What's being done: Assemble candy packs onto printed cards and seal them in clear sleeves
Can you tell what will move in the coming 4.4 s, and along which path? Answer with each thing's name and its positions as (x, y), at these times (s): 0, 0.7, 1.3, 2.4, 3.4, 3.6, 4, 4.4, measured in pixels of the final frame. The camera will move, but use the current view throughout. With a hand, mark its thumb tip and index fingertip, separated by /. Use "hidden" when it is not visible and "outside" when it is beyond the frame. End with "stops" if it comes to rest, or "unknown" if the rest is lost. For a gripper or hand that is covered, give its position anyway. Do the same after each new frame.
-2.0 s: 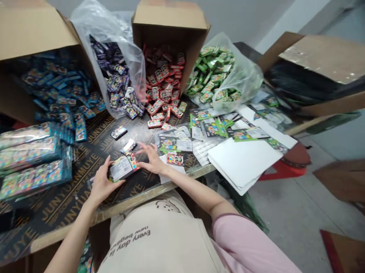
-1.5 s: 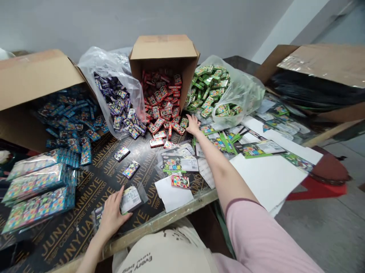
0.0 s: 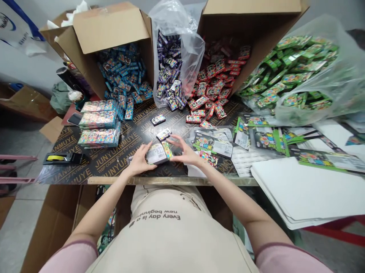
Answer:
clear sleeve with printed card: (152, 155) (167, 157) (168, 157) (172, 159) (170, 161) (169, 161) (153, 158) (147, 159)
left hand: (155, 165)/(152, 141) (158, 138)/(161, 140) (166, 140)/(163, 138) (169, 146)/(172, 147) (166, 149)/(166, 149) (170, 146)/(166, 149) (147, 144)/(145, 144) (159, 170)/(164, 159)
right hand: (170, 159)/(170, 136) (175, 134)/(178, 131) (172, 137)/(173, 137) (208, 151)/(206, 153) (166, 144)/(171, 144) (164, 144)/(170, 144) (193, 143)/(193, 144) (192, 153)/(193, 153)

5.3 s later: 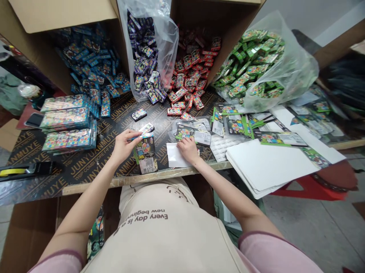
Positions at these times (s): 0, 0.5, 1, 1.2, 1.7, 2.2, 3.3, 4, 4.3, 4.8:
clear sleeve with printed card: (145, 155) (143, 157) (142, 158) (142, 157) (140, 158) (140, 158) (138, 159) (69, 139) (67, 137) (62, 136)
clear sleeve with printed card: (193, 135) (193, 135) (193, 135) (193, 135) (193, 135) (193, 135) (193, 135) (193, 135) (192, 132) (164, 121)
left hand: (142, 137)/(143, 134) (143, 139)/(139, 140) (142, 145)/(141, 146) (142, 144)/(141, 145) (139, 149)/(140, 150) (140, 152)/(140, 152) (146, 149)/(142, 148) (86, 148)/(88, 138) (92, 139)/(83, 133) (145, 144)/(137, 125)
right hand: (178, 144)/(177, 148) (160, 135)/(164, 124) (152, 141)/(153, 131) (152, 140)/(154, 129) (154, 146)/(154, 141) (155, 150)/(153, 148) (141, 146)/(145, 138) (171, 137)/(171, 128) (193, 138)/(196, 125) (173, 121)/(177, 118)

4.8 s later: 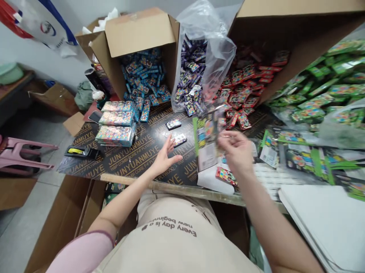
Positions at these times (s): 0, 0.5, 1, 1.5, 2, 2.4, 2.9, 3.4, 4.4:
clear sleeve with printed card: (208, 139) (180, 167) (175, 173) (174, 164) (171, 161) (177, 171) (179, 175) (180, 174) (176, 155)
left hand: (182, 156)/(175, 136) (180, 165)/(187, 164) (178, 166)/(183, 164) (170, 156)/(172, 158) (160, 155)/(182, 159) (173, 170)/(181, 163) (176, 170)/(181, 171) (178, 166)/(182, 165) (166, 145)/(165, 146)
right hand: (216, 140)/(220, 137) (181, 157)/(189, 144) (178, 166)/(174, 146) (178, 156)/(180, 157) (181, 146)/(186, 143) (182, 163)/(182, 159) (182, 162)/(180, 162) (179, 164)/(179, 164) (174, 164)/(172, 155)

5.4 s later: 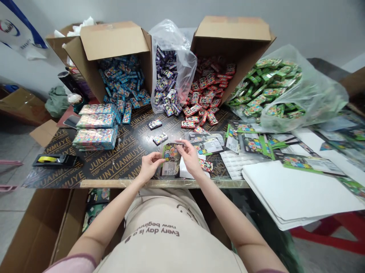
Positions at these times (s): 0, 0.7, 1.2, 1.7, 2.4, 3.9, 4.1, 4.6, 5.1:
clear sleeve with printed card: (171, 159) (168, 165) (169, 165) (169, 165) (170, 164) (172, 167) (170, 167) (170, 167) (146, 149)
left hand: (166, 159)/(164, 157) (162, 153)/(163, 147) (164, 153)/(162, 149) (171, 151)/(168, 147) (171, 148)/(170, 145) (169, 159)/(171, 157) (169, 157)/(170, 155) (164, 162)/(169, 160) (125, 143)/(124, 142)
right hand: (175, 145)/(175, 143) (176, 150)/(175, 148) (180, 152)/(175, 148) (177, 151)/(175, 148) (179, 150)/(178, 150) (178, 157)/(175, 153) (175, 157)/(172, 155) (181, 160)/(178, 158) (164, 154)/(162, 148)

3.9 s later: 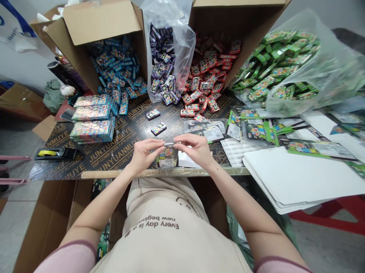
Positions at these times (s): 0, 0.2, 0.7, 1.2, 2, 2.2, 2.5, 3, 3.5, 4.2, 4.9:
clear sleeve with printed card: (168, 155) (166, 156) (166, 156) (143, 140) (134, 152) (125, 152) (122, 149) (127, 153) (129, 148) (129, 153) (132, 147)
blue candy packs: hidden hidden hidden (118, 101) (121, 107) (131, 119) (136, 123) (148, 129) (145, 135) (147, 135) hidden
left hand: (165, 148)/(167, 146) (165, 145)/(166, 143) (160, 151)/(165, 149) (121, 134)/(121, 133) (151, 157)/(149, 139) (145, 151)/(139, 136) (147, 133)/(144, 138) (142, 160)/(141, 137) (143, 155)/(138, 130) (144, 157)/(146, 137) (146, 153)/(142, 131)
right hand: (174, 145)/(172, 142) (170, 145)/(168, 143) (178, 148)/(174, 146) (161, 144)/(159, 138) (125, 120)/(123, 113) (134, 131)/(134, 125) (145, 125)/(145, 127) (154, 145)/(153, 128) (153, 153)/(149, 135) (156, 152)/(151, 136) (151, 144)/(148, 133)

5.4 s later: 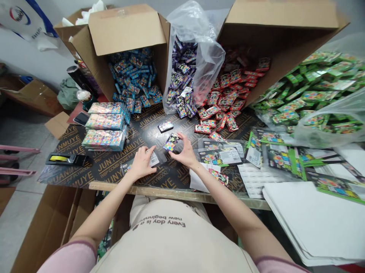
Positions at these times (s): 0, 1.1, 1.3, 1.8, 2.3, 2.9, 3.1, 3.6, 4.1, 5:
clear sleeve with printed card: (143, 163) (153, 165) (153, 163) (151, 164) (152, 163) (150, 162) (150, 163) (153, 160) (160, 158) (157, 166)
bunch of purple candy packs: hidden hidden (185, 107) (178, 126) (180, 130) stops
red candy pack: hidden hidden hidden (204, 126) (195, 121) (177, 149) (180, 152) (176, 159) (181, 154) hidden
left hand: (155, 167)/(156, 147) (165, 169)/(166, 149) (165, 170)/(166, 148) (165, 169)/(166, 150) (166, 169)/(167, 151) (178, 153)/(174, 157) (172, 154)/(172, 153) (160, 169)/(160, 144) (165, 165)/(162, 142) (169, 173)/(177, 165)
right hand: (170, 152)/(176, 133) (177, 111)/(185, 99) (180, 115)/(183, 105) (174, 129)/(175, 122) (194, 124)/(194, 118) (176, 161)/(177, 137) (179, 161)/(179, 143) (174, 170)/(176, 151) (185, 156)/(184, 144) (276, 108)/(295, 102)

